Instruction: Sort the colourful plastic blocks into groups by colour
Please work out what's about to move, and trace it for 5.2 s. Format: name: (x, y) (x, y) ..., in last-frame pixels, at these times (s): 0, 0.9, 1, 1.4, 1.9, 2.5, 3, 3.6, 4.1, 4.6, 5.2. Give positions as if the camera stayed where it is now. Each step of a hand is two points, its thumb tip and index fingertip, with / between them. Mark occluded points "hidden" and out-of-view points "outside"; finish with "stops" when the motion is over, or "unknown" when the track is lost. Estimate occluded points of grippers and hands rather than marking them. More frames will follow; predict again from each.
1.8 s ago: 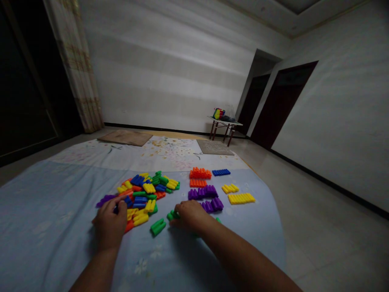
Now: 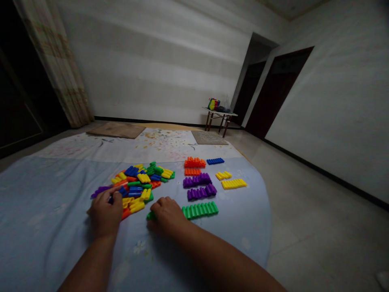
green plastic block: (151, 216) (207, 205) (212, 204) stops
left hand: (117, 192)/(120, 188) (117, 193)/(120, 188) (117, 193)/(121, 189) (117, 194)/(120, 189) (116, 194)/(120, 189) (116, 193)/(119, 188) (116, 194)/(120, 189) (108, 196)/(112, 191) stops
right hand: (149, 224)/(151, 211) (209, 213)/(199, 198) (217, 212)/(206, 198) (219, 211)/(207, 198) (218, 214)/(207, 201) (218, 216)/(214, 200) (216, 214)/(211, 199) (222, 192)/(219, 194) (223, 190)/(220, 196) stops

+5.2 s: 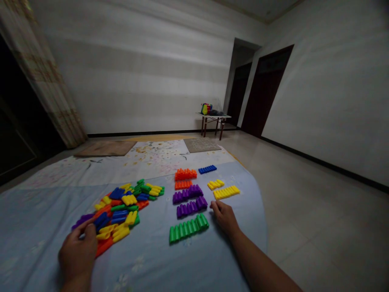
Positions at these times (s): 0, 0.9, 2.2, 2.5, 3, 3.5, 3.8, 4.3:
small yellow plastic block: hidden hidden (132, 221) (139, 222) (154, 223) stops
orange plastic block: hidden (96, 252) (96, 252) (96, 252) (96, 252) (125, 243) hidden hidden
left hand: (92, 225)/(95, 222) (96, 223)/(96, 223) (104, 224)/(103, 219) (126, 227)/(123, 213) (109, 223)/(119, 211) (136, 231)/(140, 221) (141, 219)/(144, 212) (154, 212)/(159, 203)

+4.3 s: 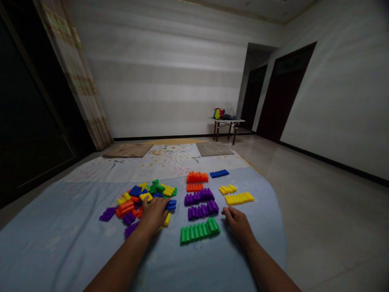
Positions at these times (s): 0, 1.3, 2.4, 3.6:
blue plastic block: (171, 205) (174, 210) (216, 181) (217, 181)
left hand: (167, 210)/(171, 202) (122, 211)/(128, 209) unknown
right hand: (225, 208)/(222, 216) (171, 217)/(174, 205) (220, 183)/(214, 177) (161, 221)/(148, 220)

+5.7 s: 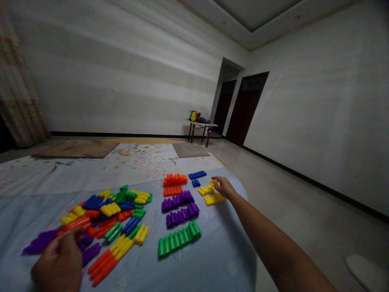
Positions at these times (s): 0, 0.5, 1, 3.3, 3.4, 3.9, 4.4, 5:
blue plastic block: (130, 226) (130, 226) (130, 226) (150, 218) (170, 194) (203, 181) stops
right hand: (216, 186)/(211, 179) (218, 192)/(212, 183) (218, 193)/(212, 184) (152, 224)/(143, 216) (173, 199)/(167, 190) (206, 182)/(202, 177) (207, 183)/(201, 179) (153, 225)/(144, 223)

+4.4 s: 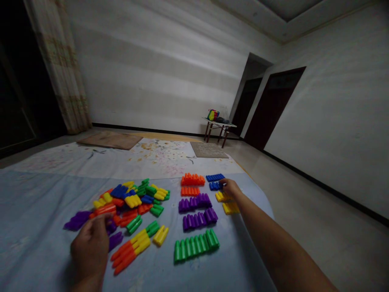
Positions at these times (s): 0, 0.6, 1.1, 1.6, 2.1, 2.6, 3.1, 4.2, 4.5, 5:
wide yellow plastic block: (140, 242) (140, 242) (140, 246) (156, 230) (169, 219) (193, 205) (216, 201) (231, 205) stops
green plastic block: (153, 229) (153, 229) (155, 237) (157, 247) (158, 233) (157, 221) (152, 221) (152, 229) stops
right hand: (226, 187)/(220, 182) (172, 223)/(163, 220) (139, 259)/(130, 241) (154, 241)/(156, 218) (171, 221)/(170, 208) (196, 208)/(193, 204) (213, 205)/(214, 196) (229, 208)/(233, 202) (222, 206)/(222, 198) (157, 243)/(156, 226)

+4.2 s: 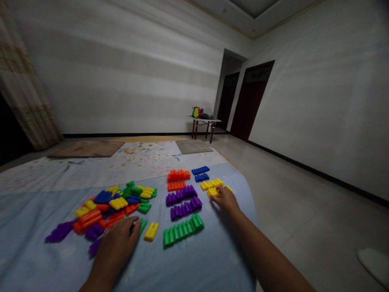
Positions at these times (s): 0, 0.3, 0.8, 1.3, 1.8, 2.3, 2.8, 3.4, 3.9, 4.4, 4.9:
green plastic block: (142, 225) (142, 225) (142, 225) (141, 232) (133, 241) (142, 249) (148, 249) (148, 264) (184, 223) (193, 223) hidden
small yellow plastic block: (151, 231) (151, 231) (151, 230) (148, 232) hidden hidden hidden (143, 240) stops
left hand: (141, 223)/(140, 222) (136, 221)/(137, 229) (121, 219)/(124, 222) (120, 219)/(122, 221) (117, 219)/(120, 220) (115, 219)/(119, 217) (103, 209)/(110, 211) (81, 234)/(90, 232) (82, 234)/(91, 233) stops
right hand: (212, 195)/(215, 190) (203, 193)/(204, 187) (144, 237)/(141, 223) (141, 238)/(137, 224) (130, 252)/(133, 235) (144, 263)/(135, 246) (151, 262)/(143, 239) (147, 286)/(135, 260) (181, 236)/(169, 221) (194, 234)/(179, 221) (158, 243)/(143, 234)

